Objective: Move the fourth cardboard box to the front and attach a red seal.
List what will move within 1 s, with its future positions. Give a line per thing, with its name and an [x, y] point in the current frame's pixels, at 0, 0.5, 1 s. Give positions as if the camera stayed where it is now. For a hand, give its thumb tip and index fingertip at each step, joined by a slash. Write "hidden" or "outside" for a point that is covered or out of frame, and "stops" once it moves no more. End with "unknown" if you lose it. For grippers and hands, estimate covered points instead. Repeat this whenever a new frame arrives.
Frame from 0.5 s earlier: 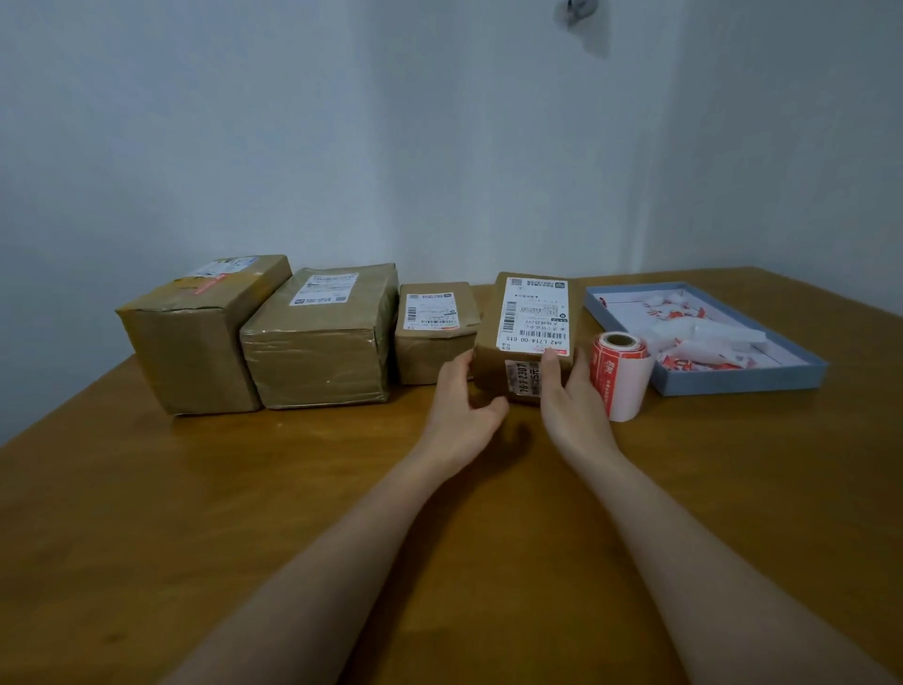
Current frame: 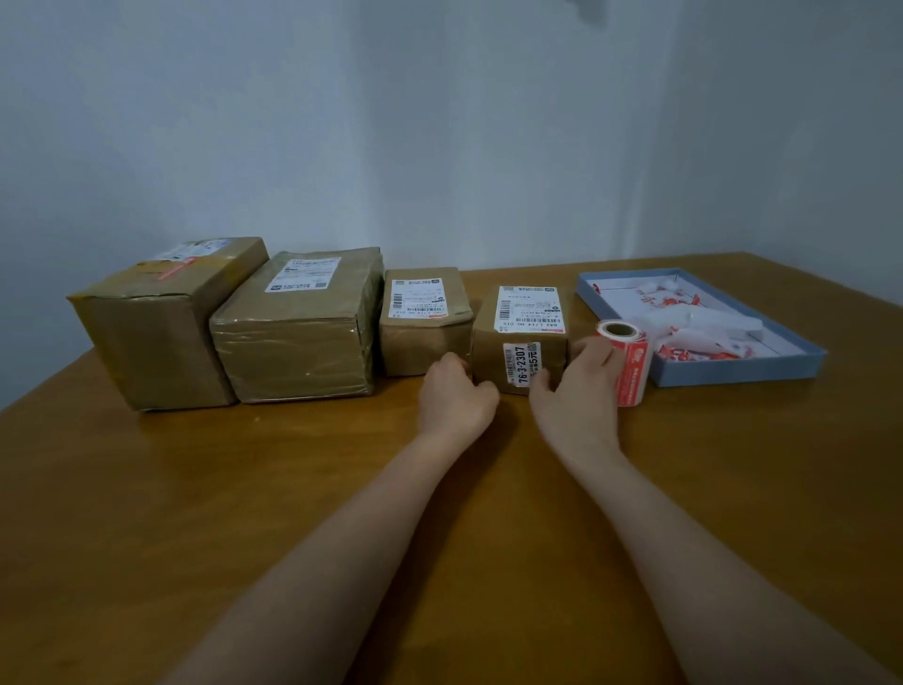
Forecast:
small cardboard box with white barcode labels: [521, 336] [522, 316] [518, 307]
left hand: [483, 381]/[471, 370] [505, 381]/[495, 349] [503, 382]/[493, 330]
right hand: [540, 371]/[573, 346] [534, 369]/[542, 322] [525, 367]/[534, 315]

